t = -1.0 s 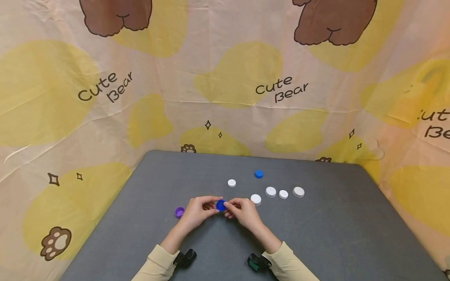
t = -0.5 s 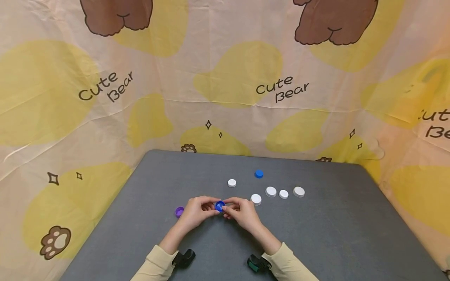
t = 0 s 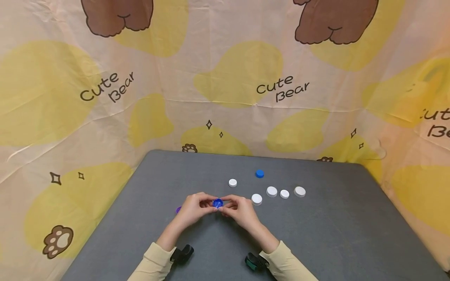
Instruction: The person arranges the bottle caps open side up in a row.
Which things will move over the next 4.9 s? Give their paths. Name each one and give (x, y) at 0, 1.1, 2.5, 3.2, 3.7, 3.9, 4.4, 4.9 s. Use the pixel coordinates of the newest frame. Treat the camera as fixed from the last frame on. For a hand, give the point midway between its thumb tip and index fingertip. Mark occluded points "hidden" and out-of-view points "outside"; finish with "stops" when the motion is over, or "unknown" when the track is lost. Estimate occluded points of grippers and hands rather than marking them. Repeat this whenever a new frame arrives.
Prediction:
dark blue bottle cap: (218, 204) (213, 207) (213, 214) (212, 217) stops
left hand: (215, 206) (209, 209) (210, 216) (208, 217) (208, 217) (208, 217) (208, 217) (213, 203)
right hand: (216, 206) (212, 210) (212, 217) (212, 218) (211, 218) (212, 217) (211, 217) (221, 202)

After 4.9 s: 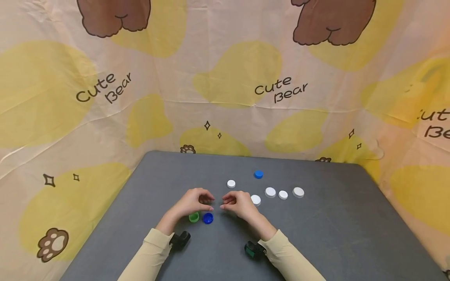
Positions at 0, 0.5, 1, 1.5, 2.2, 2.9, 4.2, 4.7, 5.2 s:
small white bottle cap: (231, 183) (231, 183) (231, 183) (231, 183) (232, 183) (230, 183) (228, 197) (229, 203) (229, 204)
left hand: (211, 205) (217, 190) (223, 182) (227, 182) (228, 185) (227, 184) (225, 200) (226, 206) (224, 206)
right hand: (219, 204) (227, 188) (232, 182) (232, 183) (230, 186) (229, 185) (226, 199) (227, 205) (227, 206)

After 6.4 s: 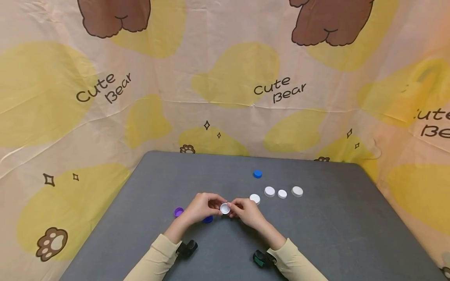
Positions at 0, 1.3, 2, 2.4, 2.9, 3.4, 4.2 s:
small white bottle cap: (225, 208) (224, 209) (224, 212) (225, 214) (225, 216) stops
left hand: (222, 209) (220, 212) (220, 214) (221, 216) (222, 218) stops
right hand: (225, 208) (222, 212) (221, 215) (223, 217) (223, 219) stops

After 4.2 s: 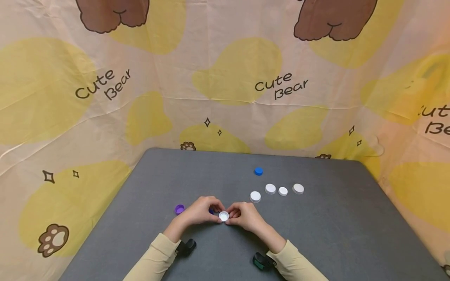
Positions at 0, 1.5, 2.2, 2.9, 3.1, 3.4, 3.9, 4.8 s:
left hand: (221, 218) (248, 194) (252, 196) (252, 198) (253, 199) (253, 199) (253, 199) (251, 202)
right hand: (223, 219) (254, 195) (257, 199) (256, 200) (256, 200) (256, 200) (256, 200) (254, 203)

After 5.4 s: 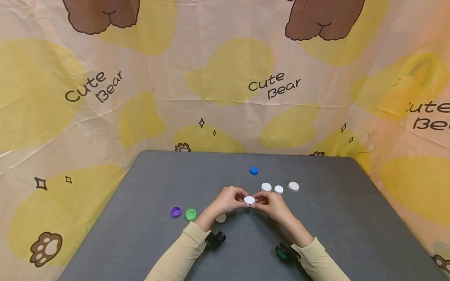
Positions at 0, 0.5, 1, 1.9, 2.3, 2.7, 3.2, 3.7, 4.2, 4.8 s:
wide white bottle cap with clear rim: (250, 201) (249, 201) (248, 201) (248, 202) (247, 202) (247, 204) (245, 203) (244, 205) (244, 206) (240, 209)
left hand: (247, 202) (246, 202) (244, 201) (244, 201) (245, 202) (245, 204) (243, 204) (242, 207) (242, 209) (236, 211)
right hand: (249, 203) (249, 202) (248, 202) (248, 202) (248, 203) (248, 204) (246, 202) (243, 206) (244, 209) (239, 212)

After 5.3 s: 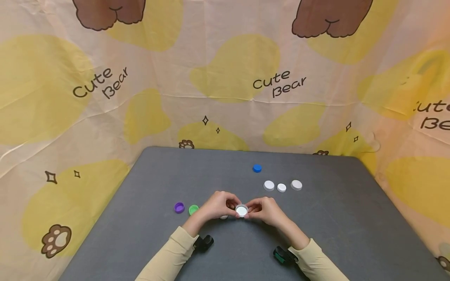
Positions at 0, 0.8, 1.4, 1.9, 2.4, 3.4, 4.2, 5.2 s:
left hand: (238, 212) (237, 216) (235, 217) (235, 216) (235, 215) (246, 176) (251, 171) (253, 170)
right hand: (242, 213) (242, 217) (240, 218) (241, 218) (241, 217) (255, 177) (258, 169) (255, 169)

